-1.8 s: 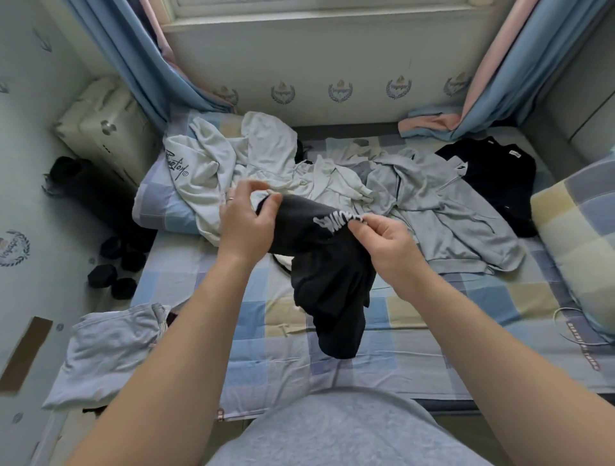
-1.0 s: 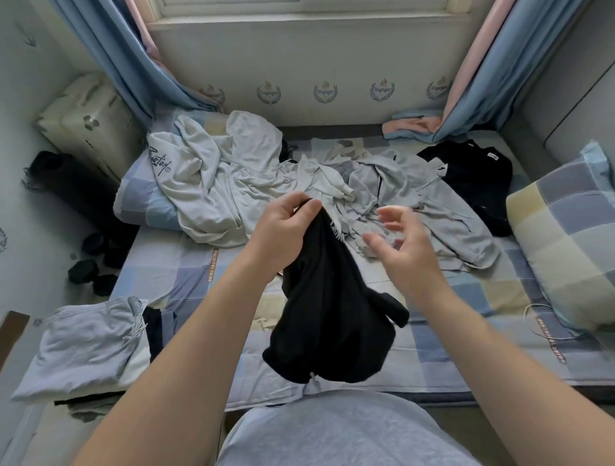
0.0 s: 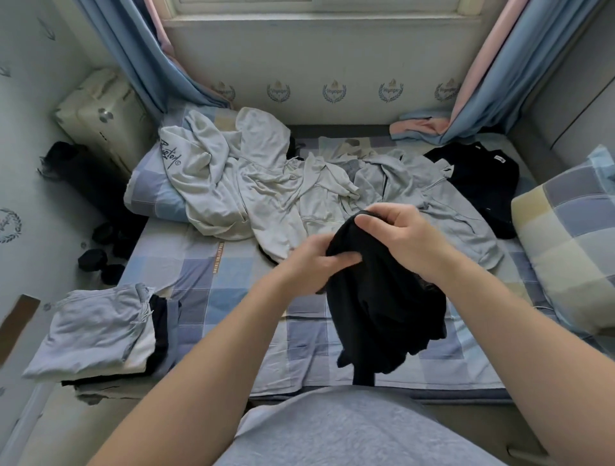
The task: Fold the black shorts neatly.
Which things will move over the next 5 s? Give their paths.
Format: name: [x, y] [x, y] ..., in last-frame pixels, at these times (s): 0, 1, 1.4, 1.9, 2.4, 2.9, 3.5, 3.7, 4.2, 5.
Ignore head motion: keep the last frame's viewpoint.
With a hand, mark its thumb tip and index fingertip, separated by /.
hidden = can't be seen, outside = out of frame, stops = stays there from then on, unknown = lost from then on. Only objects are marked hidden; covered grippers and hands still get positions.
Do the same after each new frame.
black shorts: [382, 298] [369, 274] [357, 278] [301, 304] [354, 273] [331, 267] [327, 280] [321, 285] [324, 272] [299, 308]
left hand: [356, 257]/[365, 254] [370, 254]/[363, 239] [352, 232]/[351, 235] [323, 266]/[335, 265] [340, 241]/[332, 243] [256, 229]/[271, 224] [249, 259]/[254, 256] [261, 245]/[263, 244] [255, 243]/[256, 243] [248, 255]/[249, 260]
right hand: [356, 218]/[355, 229] [395, 201]/[375, 206] [412, 204]/[441, 182] [344, 250]/[325, 232] [355, 205]/[351, 213] [414, 213]/[423, 214] [401, 237]/[391, 235] [388, 242]/[384, 228] [396, 232]/[396, 232] [356, 254]/[359, 260]

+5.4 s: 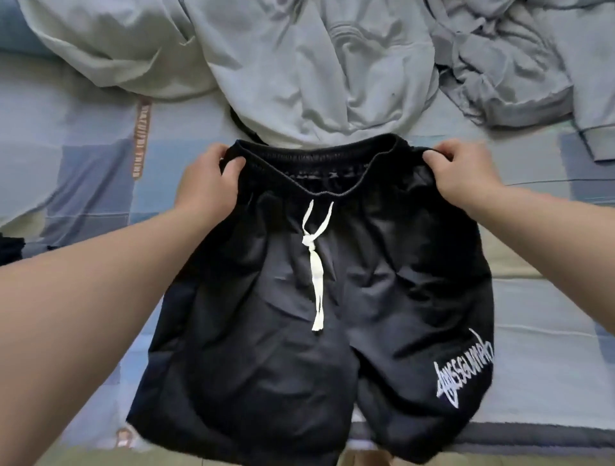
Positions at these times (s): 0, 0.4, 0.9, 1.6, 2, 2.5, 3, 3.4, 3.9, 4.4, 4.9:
black shorts: [322, 298] [327, 298] [354, 302] [350, 308] [353, 307] [356, 308] [362, 327] [241, 307] [233, 291] [226, 300] [250, 301]
left hand: [236, 154]/[234, 162] [292, 175]/[291, 151] [412, 183]/[393, 172] [417, 186]/[395, 166] [417, 189]/[398, 171] [417, 189]/[395, 172] [403, 169]/[383, 172] [216, 183]/[236, 169] [187, 276]/[174, 259] [196, 228]/[189, 225] [210, 211]/[212, 222]
right hand: [426, 151]/[422, 165] [413, 198]/[429, 196] [478, 281]/[487, 295] [461, 323]/[459, 311] [477, 355]/[479, 348] [513, 346]/[527, 356] [510, 380]/[523, 380] [220, 421]/[225, 407] [184, 398]/[189, 368] [255, 215]/[295, 171] [318, 191]/[325, 198]

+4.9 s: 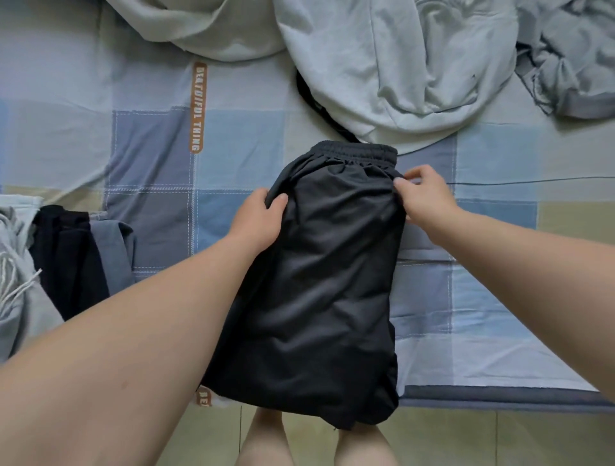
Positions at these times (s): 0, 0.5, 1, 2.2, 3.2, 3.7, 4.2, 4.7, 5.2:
black shorts: [322, 283] [321, 283] [323, 270] [294, 378] [312, 292] [295, 367] outside outside outside
left hand: [283, 193]/[280, 204] [289, 254]/[270, 249] [265, 348]/[256, 340] [203, 438]/[201, 441] [275, 292]/[253, 277] [232, 338]/[217, 320] outside outside outside
right hand: [394, 179]/[399, 185] [362, 205]/[372, 211] [342, 346]/[355, 339] outside [356, 309]/[368, 304] [378, 355]/[385, 340] outside outside outside

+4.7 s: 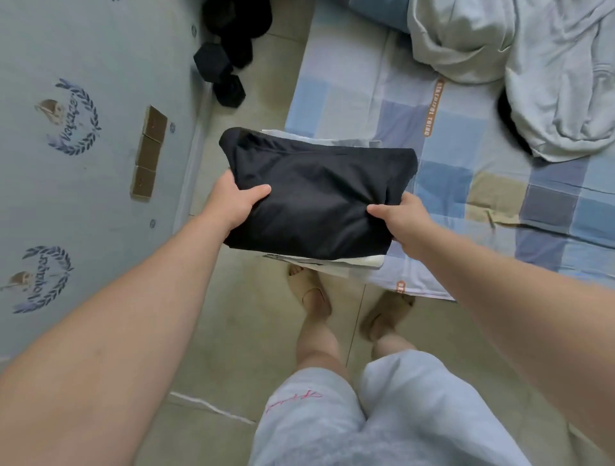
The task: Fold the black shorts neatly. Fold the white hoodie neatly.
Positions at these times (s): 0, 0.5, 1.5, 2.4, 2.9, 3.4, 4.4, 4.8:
black shorts: [315, 197] [305, 213] [310, 194] [304, 197] stops
white hoodie: [562, 82] [562, 82] [562, 82] [562, 82] [562, 82] [562, 82] [591, 67] outside
left hand: [269, 183]/[250, 170] [265, 178]/[247, 174] [305, 189]/[300, 155] [319, 186]/[306, 158] [545, 175]/[518, 137] outside [590, 144]/[602, 107] [610, 121]/[614, 116]
right hand: [366, 207]/[375, 198] [358, 199]/[375, 203] [315, 204]/[331, 166] [349, 196]/[348, 155] outside outside outside outside

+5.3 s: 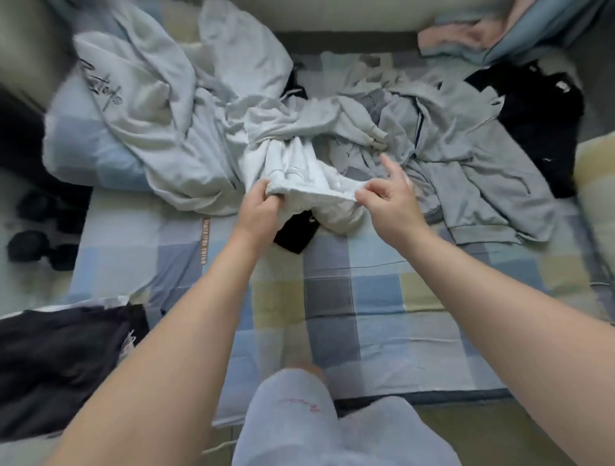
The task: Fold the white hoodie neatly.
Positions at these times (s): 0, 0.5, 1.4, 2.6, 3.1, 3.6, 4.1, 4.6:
white hoodie: [298, 159] [132, 259] hidden hidden hidden hidden outside outside

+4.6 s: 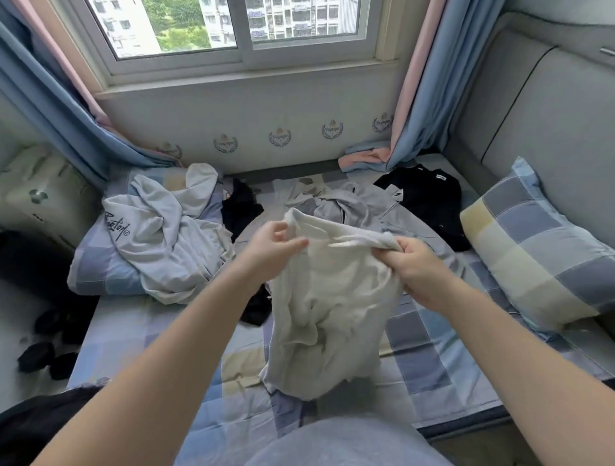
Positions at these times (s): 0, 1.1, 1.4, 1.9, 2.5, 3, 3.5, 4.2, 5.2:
white hoodie: [329, 307] [328, 328] [334, 305] [320, 303] [381, 330] [356, 312] [304, 311] [346, 317] [338, 298]
left hand: [308, 237]/[297, 228] [328, 274]/[311, 292] [313, 244]/[311, 255] [315, 226]/[318, 209] [358, 294]/[347, 285] [318, 219]/[305, 242] [302, 186]/[304, 212] [348, 270]/[342, 225] [339, 289]/[324, 258]
right hand: [372, 251]/[364, 255] [413, 204]/[410, 209] [405, 207]/[402, 199] [356, 303]/[352, 305] [366, 201]/[361, 228] [391, 213]/[390, 238] [320, 271]/[335, 240] [353, 235]/[348, 236] [381, 189]/[376, 204]

